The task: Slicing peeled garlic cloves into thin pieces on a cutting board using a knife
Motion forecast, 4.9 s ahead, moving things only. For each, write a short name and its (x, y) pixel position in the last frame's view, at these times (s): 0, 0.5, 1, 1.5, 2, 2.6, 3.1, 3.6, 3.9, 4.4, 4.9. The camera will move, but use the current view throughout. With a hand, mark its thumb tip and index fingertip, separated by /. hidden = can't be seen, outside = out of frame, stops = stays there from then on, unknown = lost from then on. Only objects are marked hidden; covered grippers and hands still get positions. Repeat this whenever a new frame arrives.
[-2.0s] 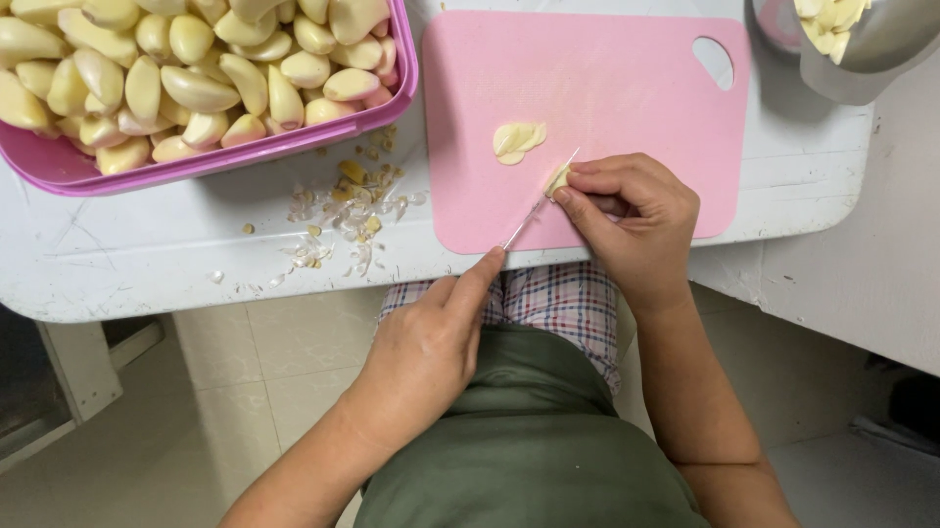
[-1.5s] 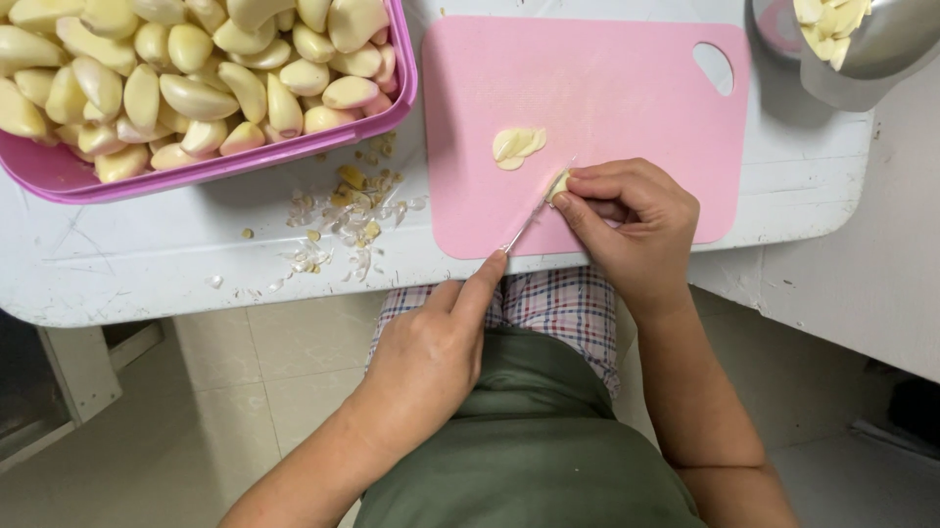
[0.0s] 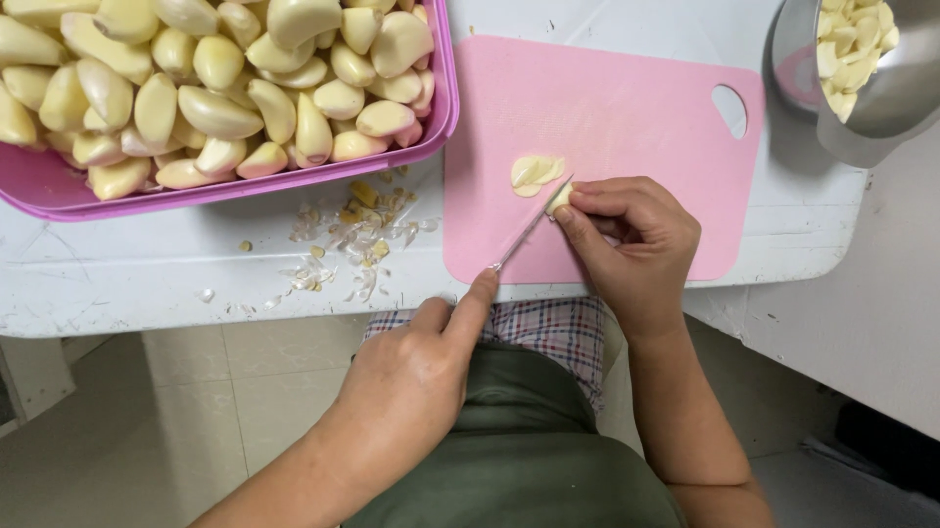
small paring knife with dark handle: (499, 265) (507, 246) (508, 258) (511, 254) (504, 260) (512, 244) (510, 259) (509, 260) (507, 261) (507, 263) (513, 251)
left hand: (439, 347)/(489, 272) (453, 323)/(494, 255) (454, 341)/(494, 267) (457, 336)/(497, 264) (446, 343)/(494, 268) (465, 318)/(501, 251) (457, 338)/(499, 267) (456, 340)/(497, 269) (455, 340)/(496, 269) (453, 340)/(497, 267) (454, 332)/(501, 260)

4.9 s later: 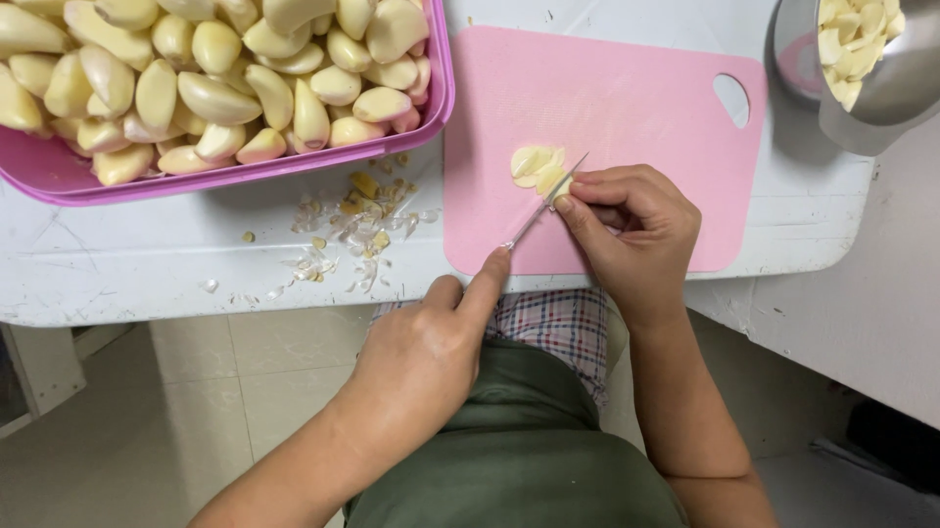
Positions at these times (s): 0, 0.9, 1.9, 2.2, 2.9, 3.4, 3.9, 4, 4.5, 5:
small paring knife with dark handle: (513, 243) (502, 246) (503, 256) (512, 247) (524, 228) (507, 253) (504, 260) (505, 258) (507, 253) (510, 250)
left hand: (454, 324)/(500, 252) (458, 321)/(492, 253) (456, 332)/(494, 262) (457, 330)/(500, 258) (466, 307)/(514, 236) (456, 332)/(496, 261) (452, 340)/(494, 268) (455, 336)/(495, 266) (457, 328)/(498, 259) (455, 329)/(500, 259)

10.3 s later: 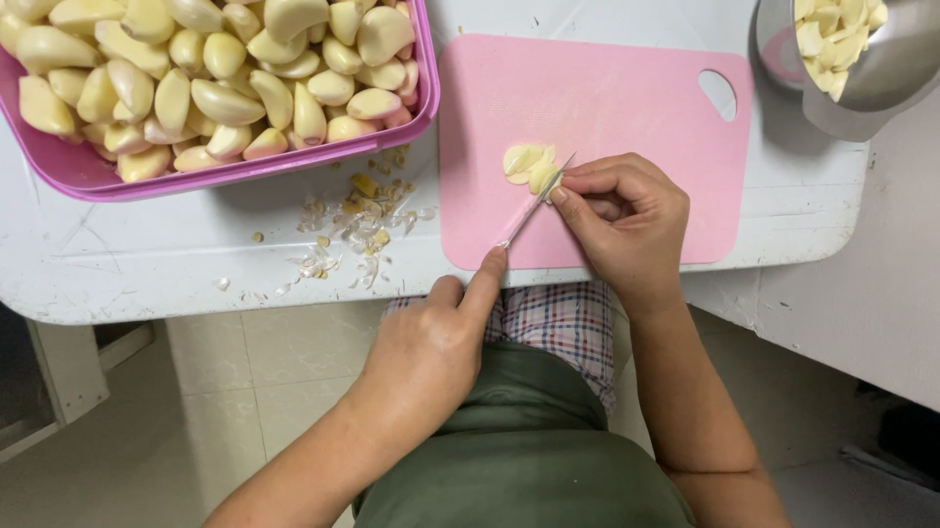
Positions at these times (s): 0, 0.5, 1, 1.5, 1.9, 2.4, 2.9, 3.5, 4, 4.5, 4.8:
small paring knife with dark handle: (507, 243) (502, 237) (502, 249) (501, 251) (499, 251) (504, 245) (500, 255) (517, 225) (501, 249) stops
left hand: (451, 320)/(495, 251) (468, 305)/(493, 246) (451, 330)/(492, 258) (453, 332)/(491, 260) (456, 328)/(491, 258) (464, 322)/(496, 252) (459, 328)/(493, 258) (477, 302)/(507, 232) (458, 328)/(493, 255) stops

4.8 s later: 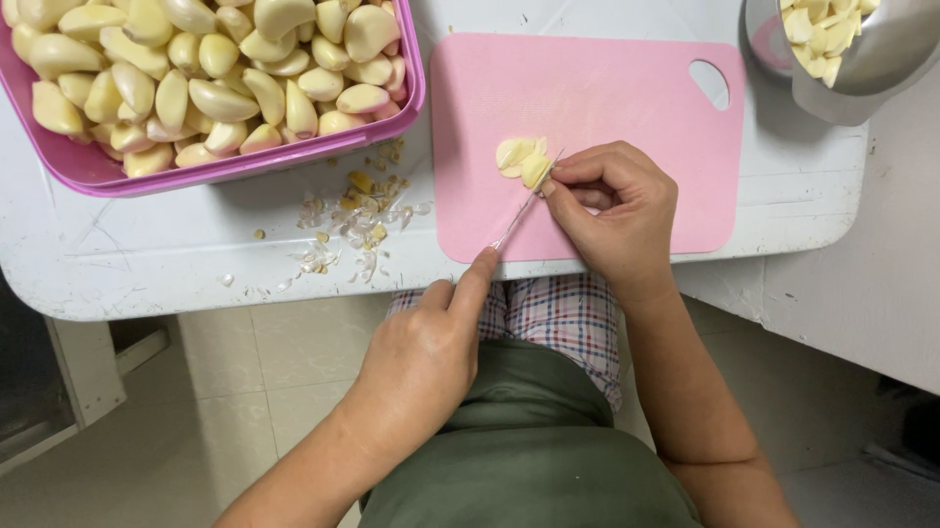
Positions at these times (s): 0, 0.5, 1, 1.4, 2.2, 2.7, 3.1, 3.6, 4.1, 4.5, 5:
small paring knife with dark handle: (498, 243) (505, 236) (498, 244) (503, 235) (498, 248) (501, 243) (505, 234) (504, 230) (506, 223) (491, 230) (475, 259)
peeled garlic clove: (545, 177) (545, 177) (546, 177) (546, 178) (547, 177) (547, 177) (547, 177) (547, 175) (544, 181) (542, 192) (766, 87)
left hand: (455, 321)/(489, 249) (466, 311)/(495, 242) (459, 322)/(489, 249) (462, 312)/(494, 242) (459, 326)/(489, 251) (462, 318)/(490, 249) (463, 310)/(495, 242) (464, 303)/(497, 237) (466, 289)/(494, 229) (458, 277)/(480, 236) (439, 284)/(469, 257)
right hand: (547, 179)/(555, 178) (548, 178)/(556, 177) (548, 180)/(556, 176) (548, 178)/(556, 177) (548, 177)/(556, 179) (548, 177)/(556, 176) (548, 178)/(556, 175) (548, 177)/(556, 176) (534, 193)/(552, 170) (533, 199)/(555, 185) (761, 92)/(788, 77)

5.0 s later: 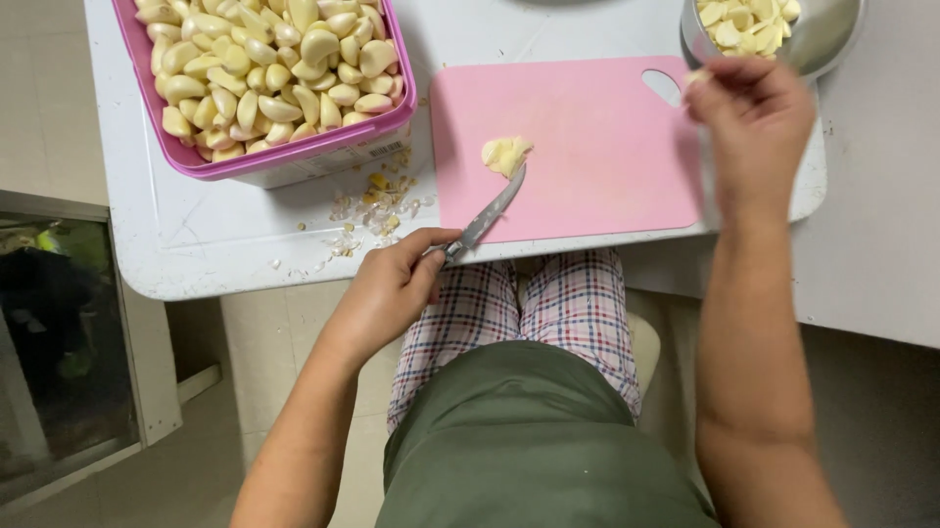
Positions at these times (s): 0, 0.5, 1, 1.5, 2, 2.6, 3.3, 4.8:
small paring knife with dark handle: (468, 236) (473, 228) (453, 185) stops
left hand: (438, 256)/(465, 238) (459, 259)/(461, 226) (448, 226)/(439, 184) stops
right hand: (693, 82)/(711, 67) (696, 4)/outside (382, 69)/(347, 65) (359, 34)/(311, 3) (352, 22)/(302, 8) (329, 79)/(267, 35) (335, 102)/(332, 86) outside

